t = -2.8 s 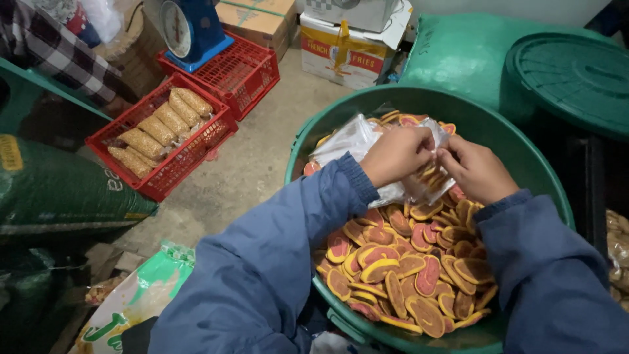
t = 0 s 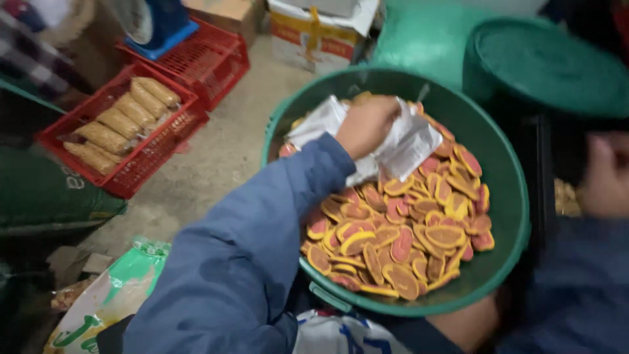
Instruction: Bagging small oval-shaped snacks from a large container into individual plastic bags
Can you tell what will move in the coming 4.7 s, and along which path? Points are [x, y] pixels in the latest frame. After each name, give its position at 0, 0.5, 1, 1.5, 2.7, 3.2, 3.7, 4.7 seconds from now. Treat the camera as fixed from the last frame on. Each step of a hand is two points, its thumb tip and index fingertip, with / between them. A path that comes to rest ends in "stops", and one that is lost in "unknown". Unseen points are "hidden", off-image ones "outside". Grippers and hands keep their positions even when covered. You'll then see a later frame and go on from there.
clear plastic bag: hidden [407, 124] [463, 97] [461, 95] [412, 129] [414, 129] [414, 128] [409, 119]
left hand: [392, 119]/[396, 117] [404, 98]/[407, 101] [395, 115]/[393, 119] [397, 100]/[393, 102] [405, 106]/[402, 105] [405, 112]/[408, 103] [412, 108]/[389, 122] [408, 102]/[389, 102]
right hand: [597, 146]/[597, 150] [413, 110]/[413, 115] [509, 82]/[501, 87] [534, 89]/[522, 86] [433, 107]/[451, 74] [426, 109]/[425, 105] [431, 102]/[434, 94] [429, 111]/[433, 118]

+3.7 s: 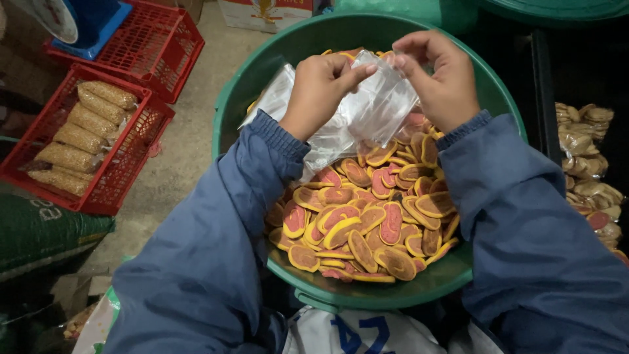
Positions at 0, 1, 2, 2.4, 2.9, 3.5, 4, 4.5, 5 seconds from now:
clear plastic bag: [381, 93] [375, 82] [372, 84] [373, 115] [389, 122] [390, 99] [390, 96] [372, 91] [376, 66]
left hand: [374, 69]/[351, 91] [368, 62]/[345, 68] [372, 104]/[366, 66] [357, 54]/[351, 70] [373, 67]/[370, 91] [363, 50]/[360, 84] [379, 82]/[353, 99] [360, 56]/[340, 82] [344, 41]/[344, 26]
right hand: [395, 58]/[398, 46] [397, 66]/[404, 74] [381, 107]/[378, 71] [387, 82]/[394, 93] [409, 57]/[407, 77] [397, 77]/[389, 80] [412, 74]/[394, 83] [401, 95]/[404, 99] [384, 103]/[387, 99]

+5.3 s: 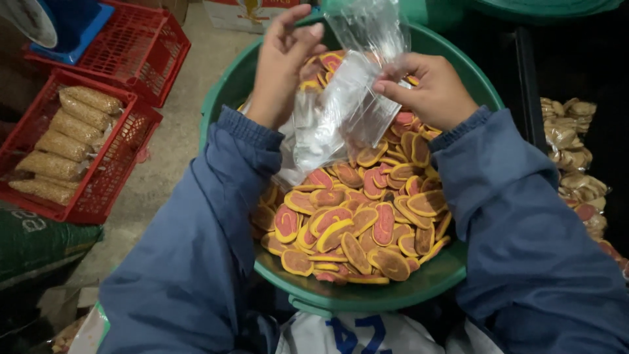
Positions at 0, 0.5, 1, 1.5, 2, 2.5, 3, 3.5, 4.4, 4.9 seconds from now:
clear plastic bag: [374, 54] [337, 63] [338, 64] [329, 61] [334, 63] [333, 62] [334, 62] [332, 60] [341, 60] [338, 57]
small yellow-edged snack piece: hidden hidden hidden [426, 49] [403, 89] [421, 79] hidden hidden hidden hidden
brown oval snack with yellow rim: hidden hidden hidden hidden hidden hidden hidden [388, 51] [349, 85] [340, 83]
left hand: [324, 37]/[316, 17] [357, 61]/[350, 46] [358, 64]/[350, 47] [348, 58]/[342, 39] [350, 56]/[345, 33] [348, 58]/[342, 33] [350, 59]/[346, 36] [347, 56]/[342, 43] [356, 63]/[353, 54] [351, 53]/[347, 47]
right hand: [374, 87]/[381, 80] [392, 69]/[394, 43] [404, 110]/[427, 81] [424, 61]/[434, 60] [416, 73]/[413, 75] [432, 65]/[422, 77] [422, 89]/[415, 91] [401, 63]/[412, 46] [363, 89]/[366, 86] [397, 69]/[393, 62]

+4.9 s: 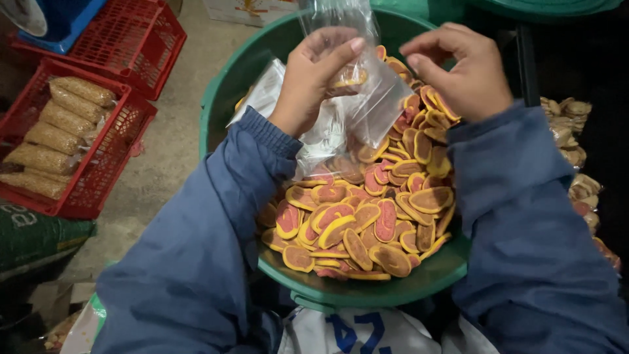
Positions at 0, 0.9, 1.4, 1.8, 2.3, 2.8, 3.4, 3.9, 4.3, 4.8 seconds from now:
clear plastic bag: [346, 51] [345, 51] [347, 51] [347, 49] [352, 52] [359, 53] [390, 58] [376, 48] [368, 47] [369, 49]
brown oval snack with yellow rim: [348, 79] [346, 84] [348, 85] [346, 90] [347, 94] [355, 96] [358, 93] stops
pink oval snack with yellow rim: hidden [401, 101] [378, 66] [351, 79] [349, 85] [356, 88] [377, 84] [350, 71] stops
left hand: [360, 48]/[356, 41] [360, 46]/[358, 43] [359, 46]/[358, 44] [360, 47]/[358, 46] [362, 51]/[357, 47] [375, 64]/[365, 52] [386, 83]/[384, 70] [376, 69]/[369, 61] [372, 68]/[363, 62] [372, 64]/[361, 64]
right hand: [405, 65]/[400, 58] [414, 97]/[415, 93] [393, 64]/[398, 53] [371, 84]/[369, 75] [363, 98]/[365, 76] [381, 82]/[369, 60] [391, 70]/[404, 17] [373, 87]/[380, 62] [370, 87]/[372, 62] [448, 39]/[441, 28]

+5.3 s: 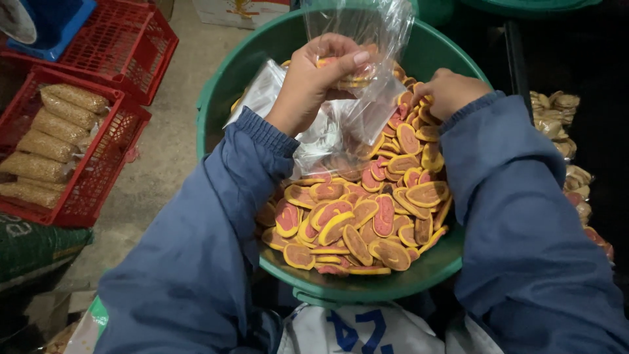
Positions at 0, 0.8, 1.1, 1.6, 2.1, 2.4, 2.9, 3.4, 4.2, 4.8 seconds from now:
brown oval snack with yellow rim: [352, 85] [345, 80] [347, 83] [351, 89] [354, 94] [354, 97] [352, 93] [346, 90] [354, 98] [350, 92]
pink oval snack with yellow rim: [346, 69] [343, 68] [344, 72] [350, 81] [353, 85] [354, 88] [353, 83] [347, 80] [356, 90] [351, 83]
brown oval snack with yellow rim: hidden [400, 51] [385, 52] [362, 69] [350, 69] [349, 71] [349, 66] [343, 64] [355, 81] [349, 71]
pink oval snack with yellow rim: hidden hidden hidden hidden hidden hidden hidden hidden [371, 62] [345, 52]
left hand: [365, 59]/[354, 57] [358, 48]/[355, 52] [359, 47]/[361, 47] [362, 54]/[366, 53] [367, 59]/[366, 48] [369, 61]/[364, 59] [363, 56]/[355, 59] [356, 53]/[351, 54] [368, 61]/[368, 51] [357, 52]/[354, 48]
right hand: [440, 105]/[416, 107] [428, 34]/[420, 33] [401, 56]/[400, 40] [376, 72]/[377, 60] [375, 71]/[381, 73] [383, 69]/[388, 66] [438, 96]/[420, 89] [428, 74]/[427, 71] [396, 64]/[392, 51] [388, 79]/[391, 62]

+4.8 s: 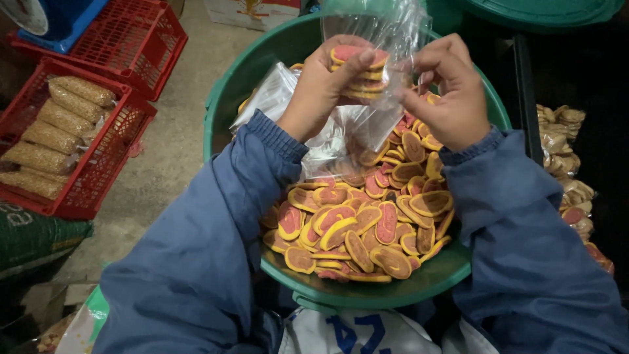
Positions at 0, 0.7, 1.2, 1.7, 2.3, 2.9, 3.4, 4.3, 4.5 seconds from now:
clear plastic bag: [379, 54] [384, 60] [378, 62] [375, 61] [373, 58] [372, 57] [373, 55] [374, 70] [373, 71]
pink oval snack with yellow rim: [358, 56] [362, 61] [359, 60] [357, 60] [355, 61] [353, 62] [358, 65] [361, 69] [359, 72]
brown and pink oval snack with yellow rim: hidden hidden hidden hidden [431, 58] [401, 60] [395, 51] [366, 52] [362, 54]
left hand: [370, 57]/[367, 53] [374, 61]/[366, 54] [366, 56]/[363, 52] [364, 54]/[360, 54] [364, 52]/[360, 53] [359, 48]/[356, 51] [362, 51]/[364, 50] [345, 46]/[369, 45] [349, 47]/[365, 49]
right hand: [398, 84]/[402, 67] [422, 65]/[417, 62] [433, 131]/[415, 124] [436, 96]/[427, 92] [444, 54]/[443, 40] [426, 66]/[431, 53] [418, 70]/[422, 49] [440, 99]/[419, 84] [429, 107]/[421, 95]

